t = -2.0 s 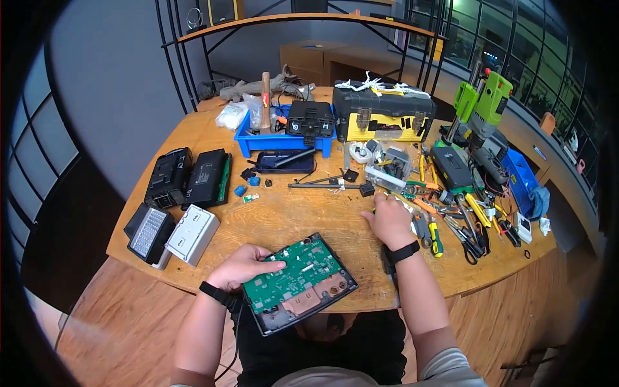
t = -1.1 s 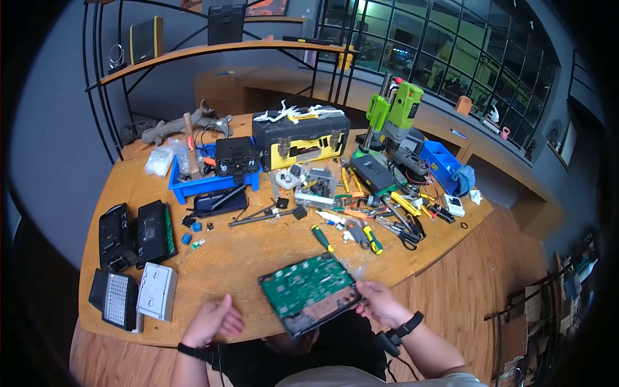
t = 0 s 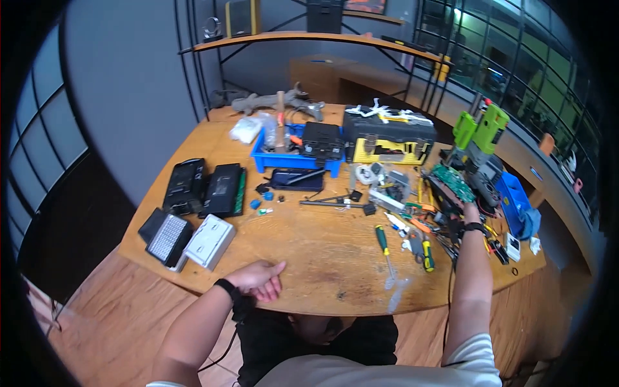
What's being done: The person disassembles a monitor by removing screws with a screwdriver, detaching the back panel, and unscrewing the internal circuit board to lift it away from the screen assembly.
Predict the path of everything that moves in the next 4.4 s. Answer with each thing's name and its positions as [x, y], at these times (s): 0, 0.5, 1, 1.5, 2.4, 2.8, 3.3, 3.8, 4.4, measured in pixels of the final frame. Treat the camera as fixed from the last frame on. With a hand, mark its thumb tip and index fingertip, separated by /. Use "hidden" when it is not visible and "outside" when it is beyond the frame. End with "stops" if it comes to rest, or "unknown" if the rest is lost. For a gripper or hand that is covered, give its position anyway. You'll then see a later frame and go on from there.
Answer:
black monitor back cover: [222, 189] [222, 189] [222, 189] [222, 189] [222, 189] [223, 182] [227, 181] [210, 149] [183, 170]
left hand: [283, 260]/[277, 286] [365, 309]/[374, 263] [347, 367]/[339, 325] [342, 338]/[359, 244] [307, 254]/[288, 259] [249, 210]/[225, 194] [239, 197]/[213, 185] [216, 157]/[189, 154] [194, 179]/[169, 166]
right hand: [465, 199]/[462, 196] [329, 335]/[314, 263] [314, 381]/[260, 322] [299, 358]/[297, 244] [372, 268]/[388, 284] [390, 271]/[408, 285] [397, 251]/[405, 276] [396, 251]/[404, 275] [397, 252]/[404, 269]

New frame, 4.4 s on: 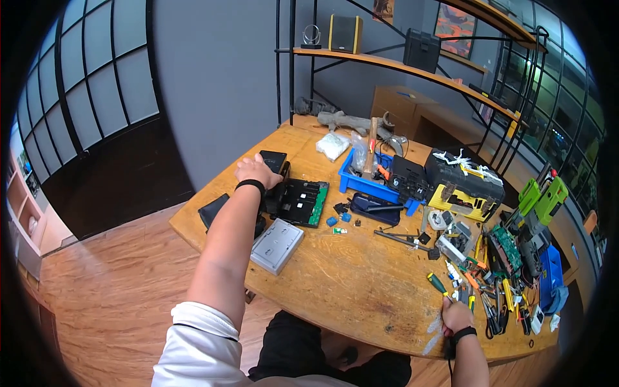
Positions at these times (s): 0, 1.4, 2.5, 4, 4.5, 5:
black monitor screen assembly: [303, 202] [315, 183] [396, 259] [454, 217] [469, 218] [464, 219]
left hand: [280, 179]/[256, 158] [321, 176]/[311, 176] [366, 238]/[373, 239] [392, 273]/[397, 265] [405, 257]/[403, 250] [401, 244]/[398, 241]
right hand: [446, 300]/[445, 317] [445, 299]/[445, 321] [445, 298]/[443, 324] [476, 243]/[471, 243] stops

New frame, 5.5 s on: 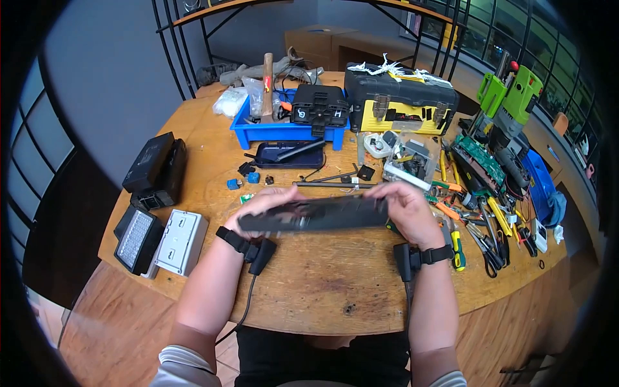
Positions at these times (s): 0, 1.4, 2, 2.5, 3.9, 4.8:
black monitor screen assembly: [314, 215] [321, 259] [320, 259] [319, 259] [320, 253] [321, 254]
left hand: [286, 183]/[304, 200] [294, 206]/[294, 223] [282, 186]/[294, 217] [284, 189]/[297, 218] [292, 233]/[308, 206] [291, 236]/[309, 205]
right hand: [382, 203]/[378, 192] [368, 239]/[357, 214] [369, 242]/[356, 210] [368, 241]/[357, 210] [389, 235]/[389, 211] [386, 229]/[387, 218]

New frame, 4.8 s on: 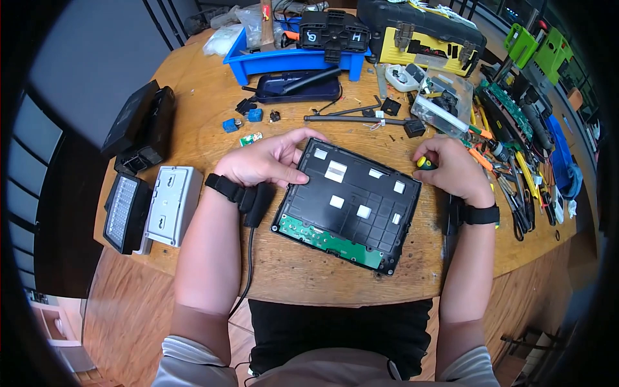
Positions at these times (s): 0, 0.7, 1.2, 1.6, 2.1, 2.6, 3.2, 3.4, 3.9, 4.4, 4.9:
green and yellow screwdriver: [427, 164] [428, 163] [429, 162] [429, 163] [429, 164] [428, 164] [427, 163] [428, 164] [426, 163] [444, 149] [350, 101]
left hand: [309, 184]/[328, 144] [300, 188]/[325, 153] [304, 186]/[325, 158] [302, 183]/[324, 158] [297, 194]/[324, 148] [296, 193]/[323, 152] [308, 179]/[325, 140] [305, 180]/[325, 145] [306, 180]/[327, 149] [304, 181]/[328, 152] [302, 157]/[325, 149]
right hand: [420, 175]/[422, 161] [419, 174]/[425, 157] [417, 175]/[430, 156] [419, 175]/[433, 158] [419, 176]/[433, 158] [418, 176]/[433, 159] [416, 175]/[432, 159] [416, 175]/[432, 159] [416, 173]/[431, 159] [428, 151]/[446, 141] [363, 94]/[364, 58]

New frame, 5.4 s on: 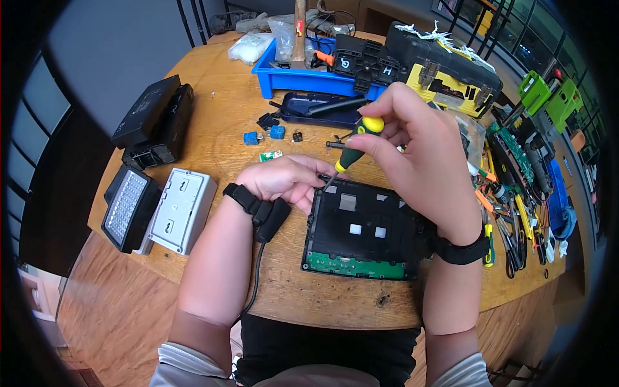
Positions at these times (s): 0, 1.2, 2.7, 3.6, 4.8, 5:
green and yellow screwdriver: [353, 150] [338, 160] [337, 157] [332, 154] [320, 174] [307, 173]
left hand: [322, 181]/[341, 179] [321, 186]/[343, 178] [323, 186]/[345, 178] [324, 187]/[346, 179] [313, 139]/[304, 139] [300, 128]/[288, 134]
right hand: [359, 141]/[374, 121] [351, 157]/[343, 136] [349, 142]/[342, 119] [340, 149]/[336, 118] [325, 168]/[331, 148] [313, 170]/[315, 145]

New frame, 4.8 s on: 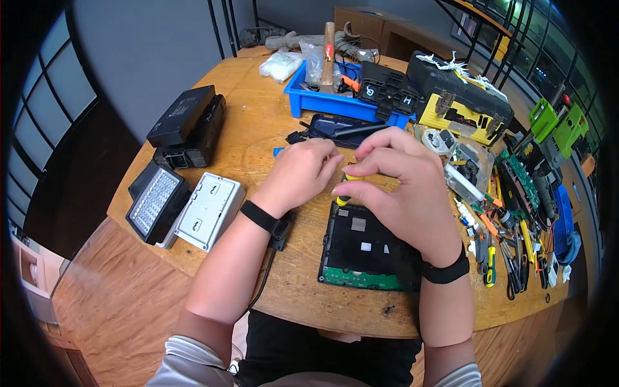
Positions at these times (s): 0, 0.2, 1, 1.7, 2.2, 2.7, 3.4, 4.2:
green and yellow screwdriver: [346, 190] [336, 188] [339, 184] [345, 191] [326, 193] [335, 180] [332, 177] [338, 179]
left hand: [338, 160]/[330, 159] [328, 149]/[317, 153] [318, 149]/[309, 154] [316, 150]/[308, 156] [325, 156]/[317, 167] [321, 158]/[314, 169] [329, 162]/[319, 173] [352, 161]/[345, 168]
right hand: [351, 185]/[357, 169] [341, 185]/[344, 166] [350, 169]/[349, 156] [349, 159]/[350, 155] [332, 178]/[334, 169] [345, 172]/[346, 155] [337, 162]/[338, 148] [347, 156]/[348, 143]

